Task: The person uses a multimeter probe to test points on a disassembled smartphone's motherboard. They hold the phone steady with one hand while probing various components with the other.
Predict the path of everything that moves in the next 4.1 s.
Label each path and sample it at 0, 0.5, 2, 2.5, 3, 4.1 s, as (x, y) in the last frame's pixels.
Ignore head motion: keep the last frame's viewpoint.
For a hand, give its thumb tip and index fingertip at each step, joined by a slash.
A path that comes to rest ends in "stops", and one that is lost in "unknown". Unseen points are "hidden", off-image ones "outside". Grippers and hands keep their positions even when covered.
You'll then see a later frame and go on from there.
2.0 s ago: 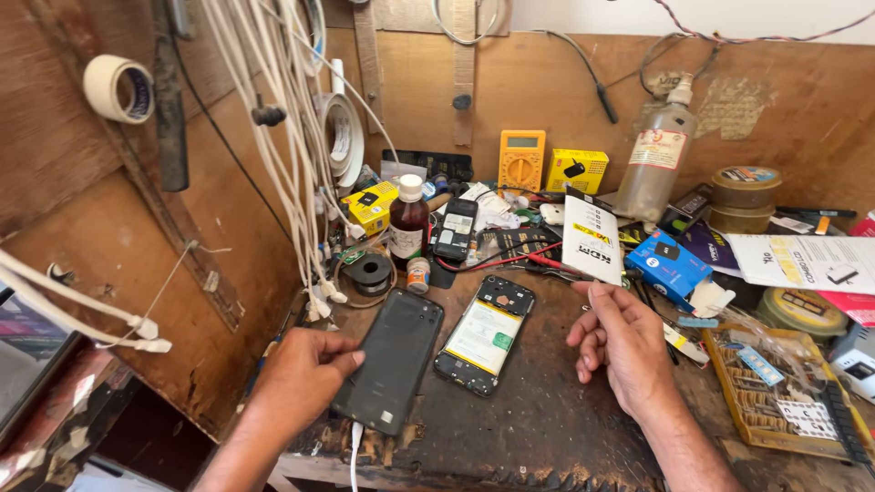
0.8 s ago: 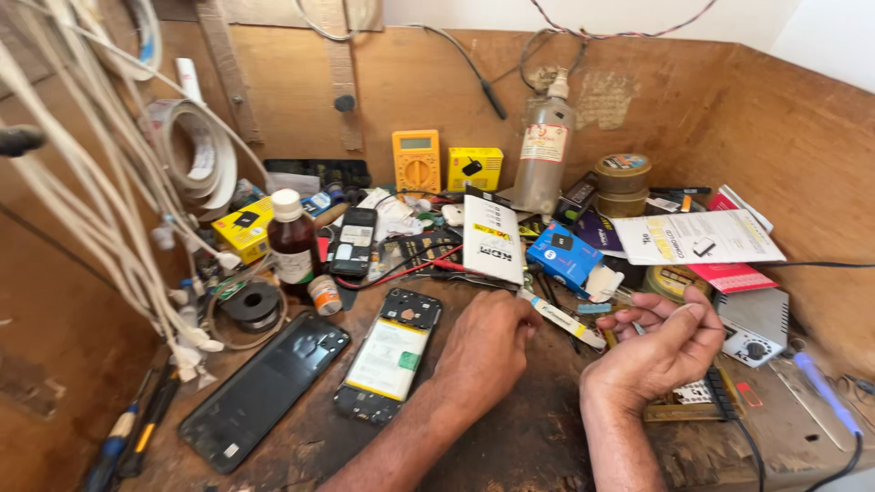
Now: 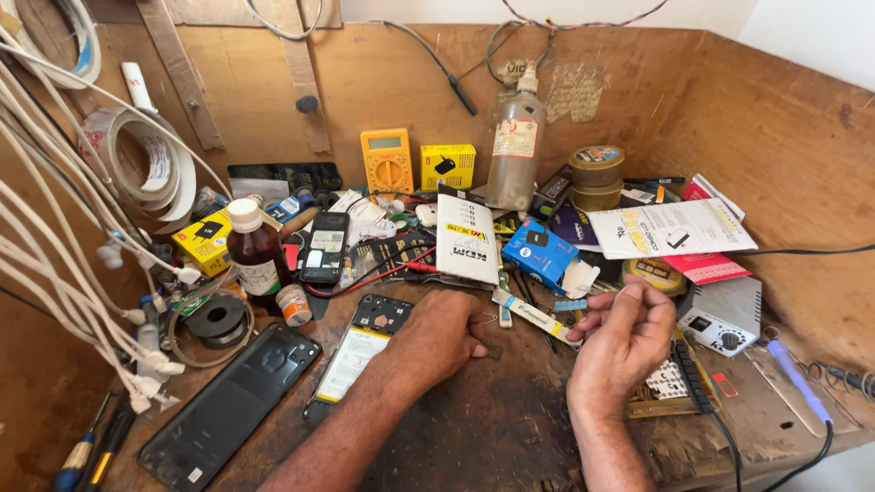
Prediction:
opened smartphone with exposed battery: (355, 359) (355, 359) (391, 355) (389, 367) (368, 373) (368, 373)
thin yellow-green screwdriver: hidden hidden hidden hidden (516, 273) (541, 294)
SIM tray with red SIM card: (487, 353) hidden (204, 399) stops
white KDM package: (466, 238) (466, 238) (466, 238) (466, 238) (466, 238) (481, 217)
left hand: (483, 353)/(475, 338) (331, 351)/(316, 338) (409, 380)/(365, 325) (368, 362)/(336, 326) (433, 303)/(408, 289) (465, 247)/(470, 244)
right hand: (636, 289)/(627, 281) (613, 278)/(608, 274) (534, 297)/(540, 295) (525, 284)/(510, 264) (524, 283)/(527, 265) (558, 288)/(569, 283)

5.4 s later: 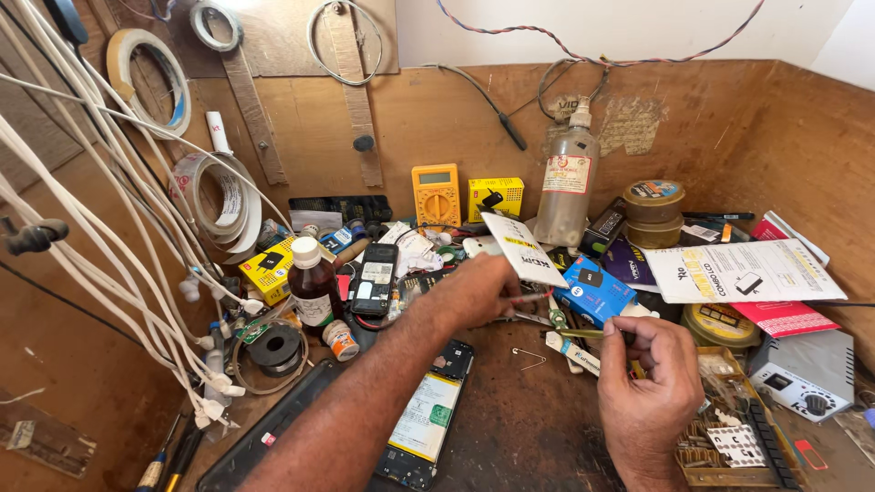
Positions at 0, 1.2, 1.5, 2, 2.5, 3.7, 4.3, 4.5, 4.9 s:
opened smartphone with exposed battery: (427, 413) (427, 413) (427, 413) (427, 413) (441, 389) (446, 393) (448, 398) (450, 393) (455, 361)
thin yellow-green screwdriver: (588, 333) (587, 333) (586, 332) (591, 331) (499, 353) (535, 330) (531, 316) (497, 313) (480, 282)
white KDM package: (524, 249) (504, 257) stops
left hand: (508, 315)/(514, 301) (443, 301)/(441, 300) (336, 367)/(337, 368) (323, 363)/(333, 356) (461, 419)/(411, 360) (439, 369)/(437, 344) (447, 381)/(425, 312) (444, 377)/(422, 314) (448, 345)/(424, 288)
right hand: (611, 326)/(621, 322) (612, 324)/(621, 322) (611, 322)/(616, 330) (620, 325)/(631, 330) (512, 343)/(518, 322) (505, 361)/(528, 313) (531, 305)/(533, 294) (504, 304)/(518, 272) (477, 278)/(495, 234)

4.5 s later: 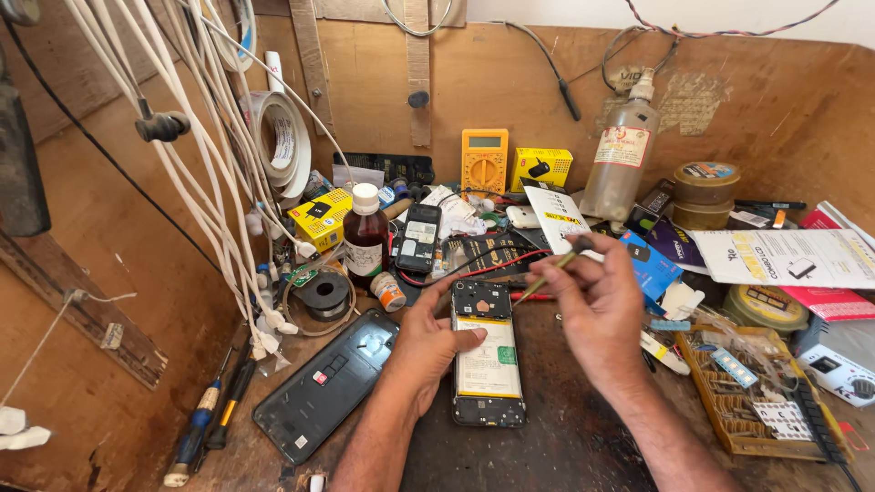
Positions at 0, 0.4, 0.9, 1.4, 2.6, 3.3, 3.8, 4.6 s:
opened smartphone with exposed battery: (487, 354) (491, 324) (492, 331) stops
thin yellow-green screwdriver: (544, 277) (531, 246) (541, 261) (534, 264) stops
left hand: (484, 338)/(461, 277) (486, 308)/(463, 253) (484, 314)/(464, 261) (486, 316)/(466, 263) (485, 315)/(468, 264) (487, 314)/(470, 263) (484, 314)/(469, 262) (478, 330)/(470, 264)
right hand: (552, 269)/(570, 239) (526, 242)/(551, 199) (543, 257)/(569, 217) (527, 264)/(553, 224) (518, 276)/(537, 225) (516, 279)/(541, 230) (517, 286)/(547, 229) (525, 264)/(548, 220)

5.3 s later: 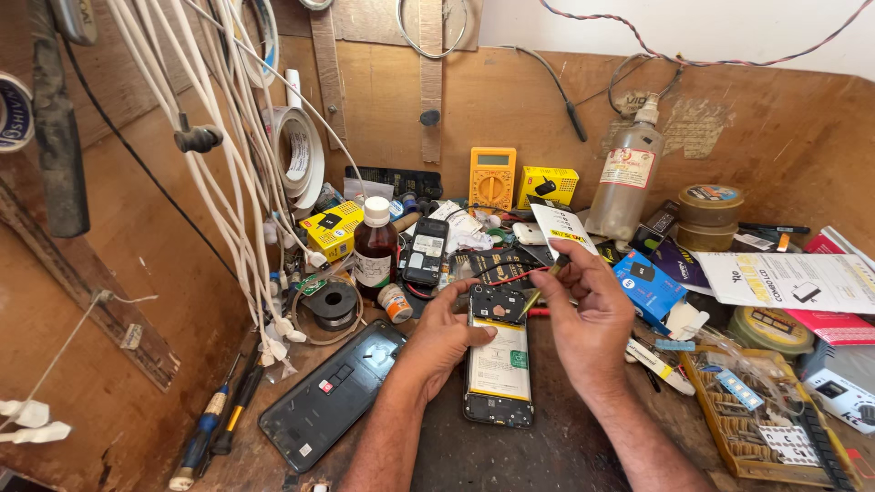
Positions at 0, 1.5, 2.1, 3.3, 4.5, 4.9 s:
thin yellow-green screwdriver: (541, 286) (535, 281) (523, 285) (521, 286) (514, 282) (508, 274)
right hand: (538, 277)/(557, 236) (523, 293)/(550, 240) (514, 297)/(531, 245) (503, 300)/(529, 244) (521, 269)/(523, 229) (512, 256)/(516, 215)

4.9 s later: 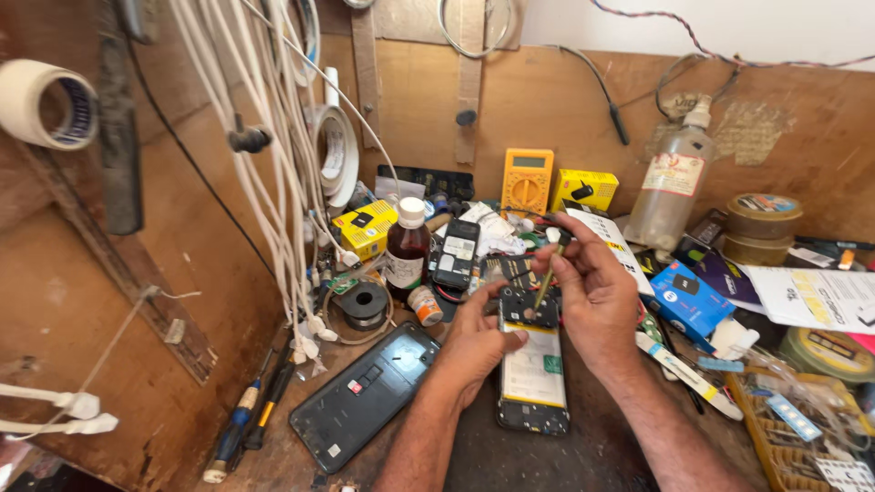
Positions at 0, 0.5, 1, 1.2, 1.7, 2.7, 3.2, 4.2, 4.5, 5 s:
opened smartphone with exposed battery: (532, 362) (535, 341) (535, 344) (535, 347) (537, 353) (537, 360) stops
right hand: (550, 262)/(556, 219) (552, 263)/(570, 214) (541, 268)/(560, 225) (561, 267)/(571, 223) (551, 284)/(574, 227) (527, 285)/(548, 235) (524, 292)/(540, 238) (531, 263)/(547, 222) (525, 271)/(541, 226) (549, 273)/(568, 221)

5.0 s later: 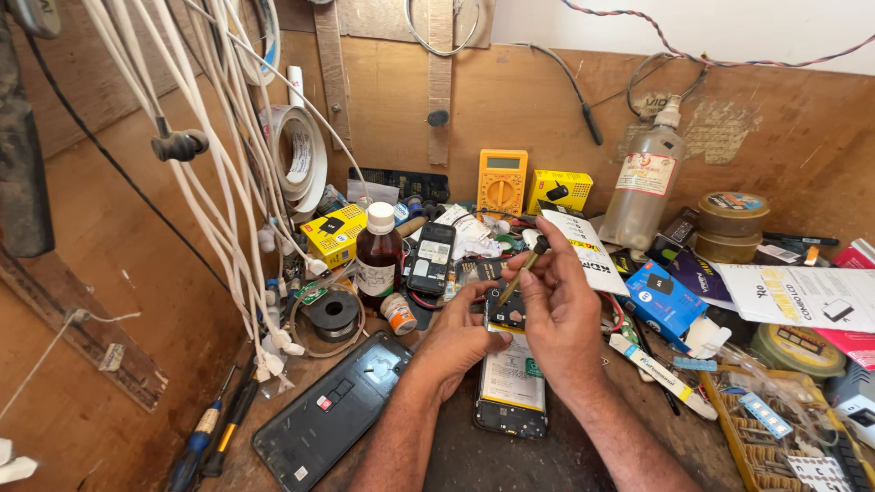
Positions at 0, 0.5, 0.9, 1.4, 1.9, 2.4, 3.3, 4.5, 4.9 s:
thin yellow-green screwdriver: (518, 277) (534, 265) (518, 268) (533, 263) (531, 265) (536, 258) (545, 264) stops
left hand: (506, 344)/(496, 286) (508, 347)/(499, 289) (509, 348)/(498, 291) (513, 347)/(502, 289) (513, 347)/(502, 291) (512, 349)/(501, 293) (509, 349)/(500, 293) (508, 352)/(508, 299) (508, 356)/(513, 300)
right hand: (522, 275)/(539, 222) (532, 265)/(561, 219) (514, 274)/(534, 226) (535, 263)/(563, 217) (529, 266)/(557, 222) (535, 260)/(564, 216) (539, 265)/(568, 221) (522, 276)/(545, 226) (529, 281)/(550, 228)

